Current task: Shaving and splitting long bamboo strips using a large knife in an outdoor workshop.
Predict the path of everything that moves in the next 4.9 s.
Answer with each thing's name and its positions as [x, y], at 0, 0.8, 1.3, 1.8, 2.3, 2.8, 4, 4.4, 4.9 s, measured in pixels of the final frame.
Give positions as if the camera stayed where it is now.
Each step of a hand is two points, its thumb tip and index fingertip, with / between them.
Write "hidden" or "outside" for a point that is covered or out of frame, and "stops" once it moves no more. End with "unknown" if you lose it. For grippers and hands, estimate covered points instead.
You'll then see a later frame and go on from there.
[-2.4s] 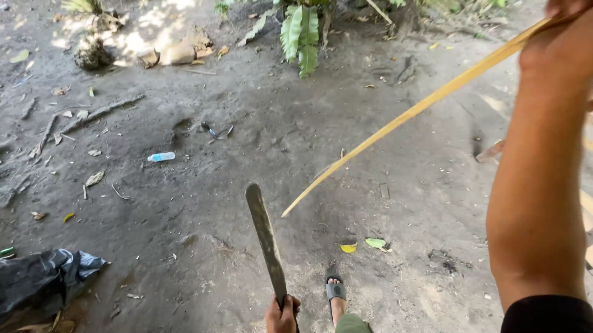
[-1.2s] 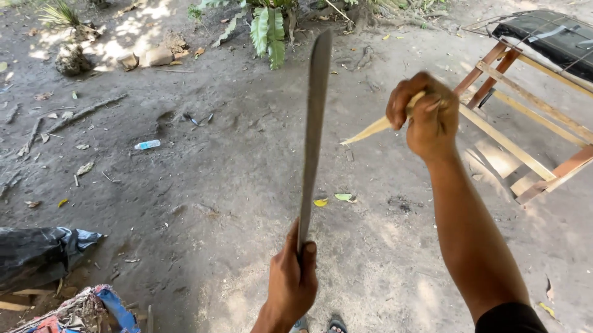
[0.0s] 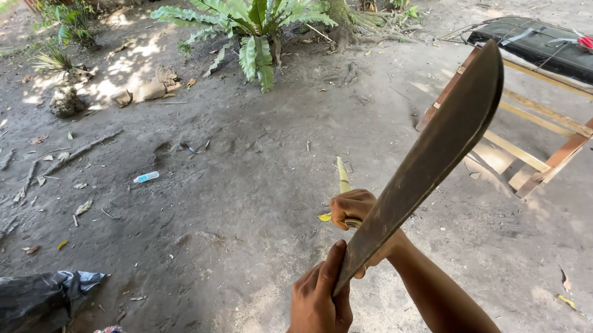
machete with black handle: [398, 199] [399, 207] [400, 210] [402, 208] [366, 198] [361, 191] [347, 189] [356, 179] [348, 173]
long bamboo strip: [345, 185] [348, 188] [348, 189] [348, 189] [345, 189] [343, 190] [353, 189] [351, 184] [332, 203]
left hand: [345, 274]/[338, 243] [348, 278]/[339, 247] [347, 278]/[339, 249] [344, 276]/[340, 248] [339, 277]/[339, 253] [340, 273]/[341, 252] [331, 267]/[332, 242] [322, 262]/[322, 239] [322, 247]/[323, 225]
right hand: [361, 276]/[349, 228] [363, 282]/[351, 236] [355, 280]/[351, 239] [351, 270]/[352, 238] [332, 300]/[345, 241] [331, 293]/[347, 240] [328, 273]/[347, 230] [330, 276]/[344, 226] [325, 250]/[340, 214]

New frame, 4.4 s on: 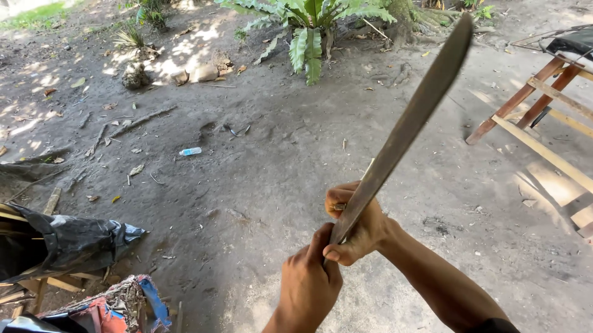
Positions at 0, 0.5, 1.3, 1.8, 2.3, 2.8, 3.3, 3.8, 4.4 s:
machete with black handle: [375, 176] [368, 168] [348, 126] [362, 122] [358, 46] outside outside [246, 15] [150, 99]
long bamboo strip: [364, 176] [343, 191] [355, 147] [370, 136] [367, 60] [341, 37] [247, 101] [207, 136] [162, 170]
left hand: [328, 250]/[332, 228] [330, 235]/[335, 215] [339, 185]/[346, 175] [359, 141]/[357, 130] [358, 71]/[358, 73] [351, 1]/outside [368, 21]/[372, 6] [264, 91]/[279, 96] [213, 170]/[150, 152]
right hand: [326, 258]/[352, 217] [326, 234]/[350, 205] [357, 165]/[341, 159] [368, 118]/[359, 126] [366, 72]/[359, 87] [342, 46]/[346, 65] [259, 105]/[261, 133] [224, 147]/[221, 175] [176, 183]/[192, 192]

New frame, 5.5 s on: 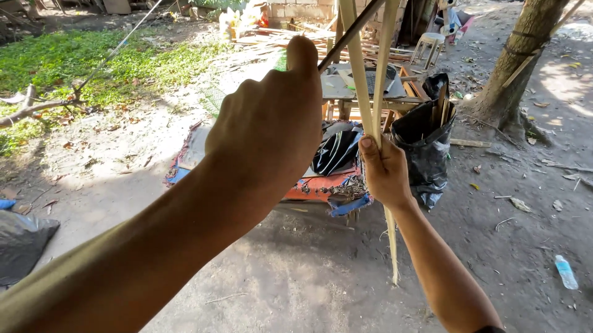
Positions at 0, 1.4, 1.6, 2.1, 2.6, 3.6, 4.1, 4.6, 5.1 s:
machete with black handle: [335, 51] [311, 112] [265, 99] [116, 197] [304, 307] outside outside outside outside
long bamboo strip: [374, 134] [337, 160] [347, 159] [365, 152] [273, 216] outside outside outside outside
left hand: [283, 105]/[299, 85] [275, 148]/[263, 137] [247, 146]/[241, 149] [186, 250]/[157, 243] [310, 287]/[315, 292] outside outside outside outside
right hand: [365, 142]/[366, 161] [374, 186]/[356, 197] [372, 185]/[371, 191] [360, 160]/[362, 162] [267, 204]/[262, 182] outside unknown

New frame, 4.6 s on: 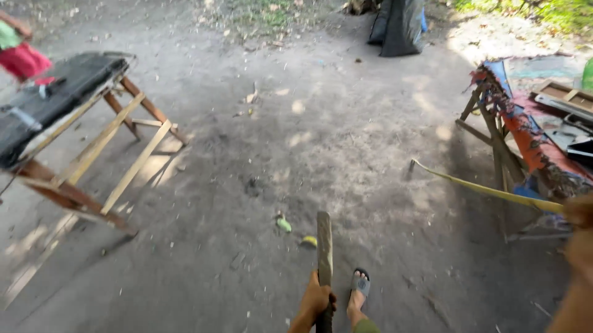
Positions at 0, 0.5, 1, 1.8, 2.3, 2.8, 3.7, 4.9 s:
machete with black handle: [324, 268] [328, 301] outside outside outside outside outside outside
long bamboo strip: [422, 203] [441, 277] outside outside outside outside outside outside
left hand: [326, 295]/[328, 279] outside outside outside outside outside outside outside

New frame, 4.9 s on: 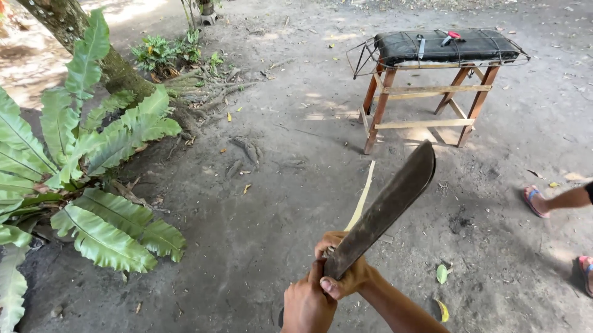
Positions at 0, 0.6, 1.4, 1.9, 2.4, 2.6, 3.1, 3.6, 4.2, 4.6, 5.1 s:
machete with black handle: [363, 233] [362, 219] [352, 195] [362, 177] [392, 107] [354, 50] [340, 94] [344, 102] [392, 109] [420, 110] [425, 109]
long bamboo strip: [355, 217] [351, 206] [347, 193] [374, 187] [420, 132] [428, 109] [390, 202] [396, 185] [427, 185] [446, 188] [461, 197]
left hand: [328, 284]/[324, 263] [323, 275]/[327, 255] [319, 232]/[319, 229] [341, 218]/[343, 223] [377, 141]/[376, 128] [358, 75]/[350, 77] [332, 121]/[324, 124] [332, 132]/[320, 126] [371, 144]/[366, 128] [394, 148]/[389, 129] [407, 139]/[403, 128]
right hand: [321, 282]/[321, 260] [322, 264]/[319, 245] [335, 196]/[350, 202] [349, 181]/[357, 199] [403, 122]/[411, 150] [412, 124]/[412, 126] [384, 203]/[384, 217] [391, 195]/[386, 208] [421, 188]/[414, 205] [441, 190]/[431, 212] [450, 192]/[448, 193]

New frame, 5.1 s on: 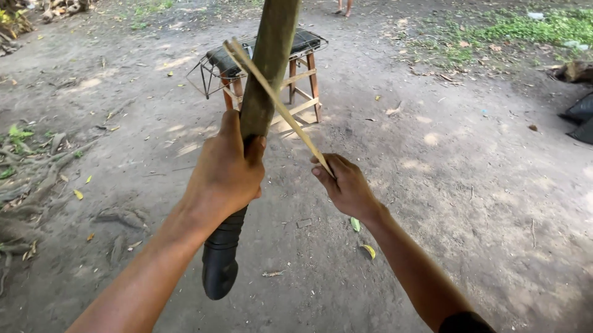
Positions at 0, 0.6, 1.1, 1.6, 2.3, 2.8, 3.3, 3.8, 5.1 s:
machete with black handle: [257, 111] [353, 150] [380, 72] [442, 102] [465, 142] [476, 138] [451, 164] [455, 156] [446, 181]
long bamboo strip: [324, 165] [376, 189] [408, 174] [433, 159] [451, 177] [466, 157] [431, 200] [438, 205] [432, 209]
left hand: [256, 141]/[250, 133] [352, 180]/[343, 163] [370, 120]/[372, 87] [420, 152]/[420, 129] [443, 182]/[444, 166] [454, 174]/[456, 160] [416, 198]/[420, 186] [411, 188]/[418, 176] [419, 219]/[428, 195]
right hand: [316, 165]/[316, 166] [386, 223]/[380, 230] [401, 185]/[396, 206] [420, 162]/[411, 189] [430, 208]/[417, 231] [421, 209]/[408, 225] [424, 209]/[408, 227] [429, 212]/[414, 228] [401, 241]/[394, 259]

